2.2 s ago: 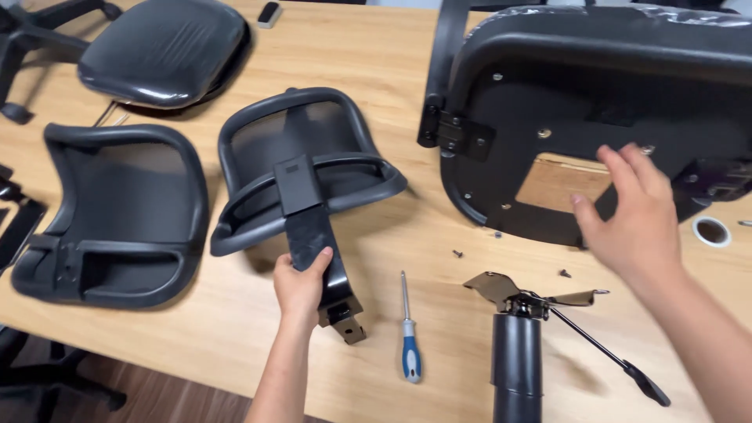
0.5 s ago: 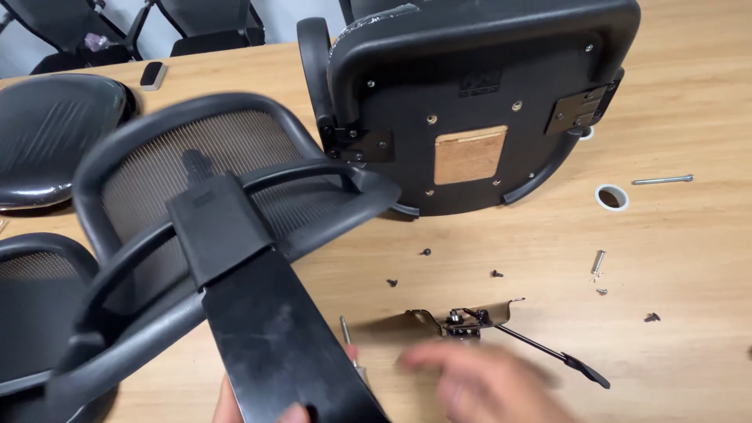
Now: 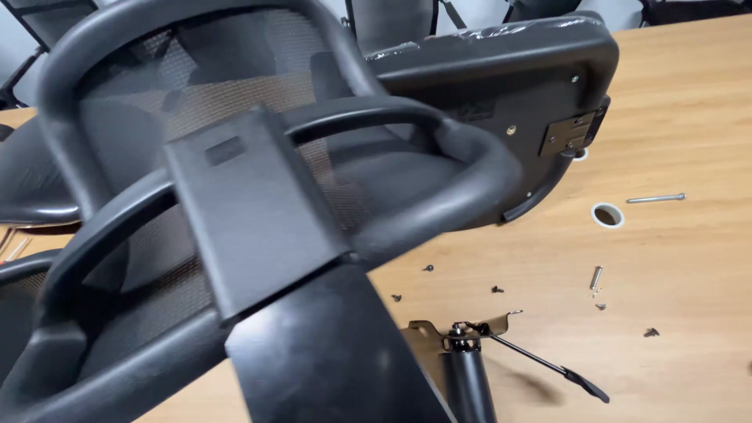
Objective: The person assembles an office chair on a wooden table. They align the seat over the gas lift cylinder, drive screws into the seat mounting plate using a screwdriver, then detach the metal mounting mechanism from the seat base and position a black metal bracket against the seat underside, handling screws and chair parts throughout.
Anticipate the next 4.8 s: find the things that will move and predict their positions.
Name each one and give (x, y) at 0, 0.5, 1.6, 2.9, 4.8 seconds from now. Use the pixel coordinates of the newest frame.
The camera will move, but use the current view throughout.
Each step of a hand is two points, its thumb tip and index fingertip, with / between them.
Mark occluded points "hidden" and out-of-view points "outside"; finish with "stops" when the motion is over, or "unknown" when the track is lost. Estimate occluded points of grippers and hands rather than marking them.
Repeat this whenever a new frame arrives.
black mesh backrest with metal bracket: hidden (456, 139) (353, 76) (208, 224) (295, 295)
gas lift cylinder with mounting plate and lever: (466, 358) (466, 358) (466, 358) (476, 389) outside
black chair seat with armrests: (505, 112) (505, 112) (480, 132) (494, 90) (494, 90)

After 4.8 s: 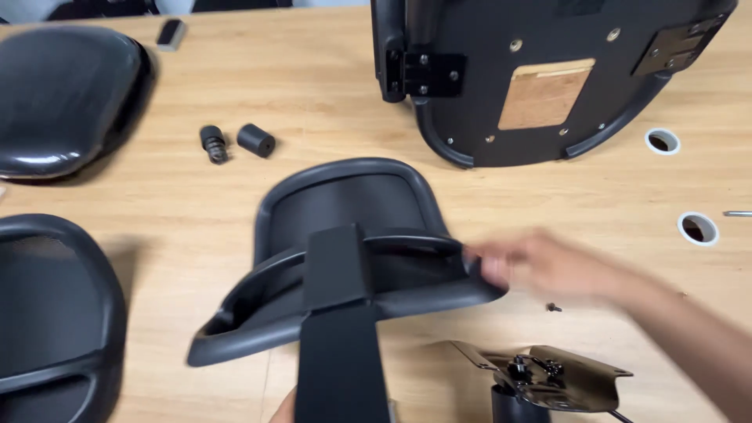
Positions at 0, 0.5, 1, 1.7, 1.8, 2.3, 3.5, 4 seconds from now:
black mesh backrest with metal bracket: (343, 276) (497, 281) (539, 267) (568, 289) (555, 281) (592, 332) (618, 154) (544, 155)
gas lift cylinder with mounting plate and lever: (535, 385) (535, 385) (535, 385) (535, 385) (535, 385) (535, 385) (510, 376) (516, 385)
right hand: (490, 261)/(474, 243) (638, 341)/(624, 291) (661, 312)/(660, 272) outside/(606, 408) outside/(618, 406) outside (628, 329)/(601, 307) (575, 335)/(554, 302)

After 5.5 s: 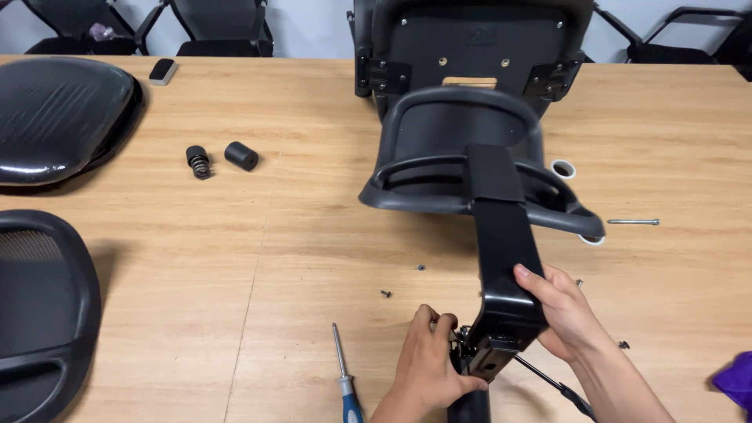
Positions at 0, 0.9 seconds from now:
black mesh backrest with metal bracket: (491, 188) (477, 221)
left hand: (484, 389)/(452, 323) (493, 410)/(466, 326)
right hand: (519, 267)/(501, 270) (502, 260)/(491, 267)

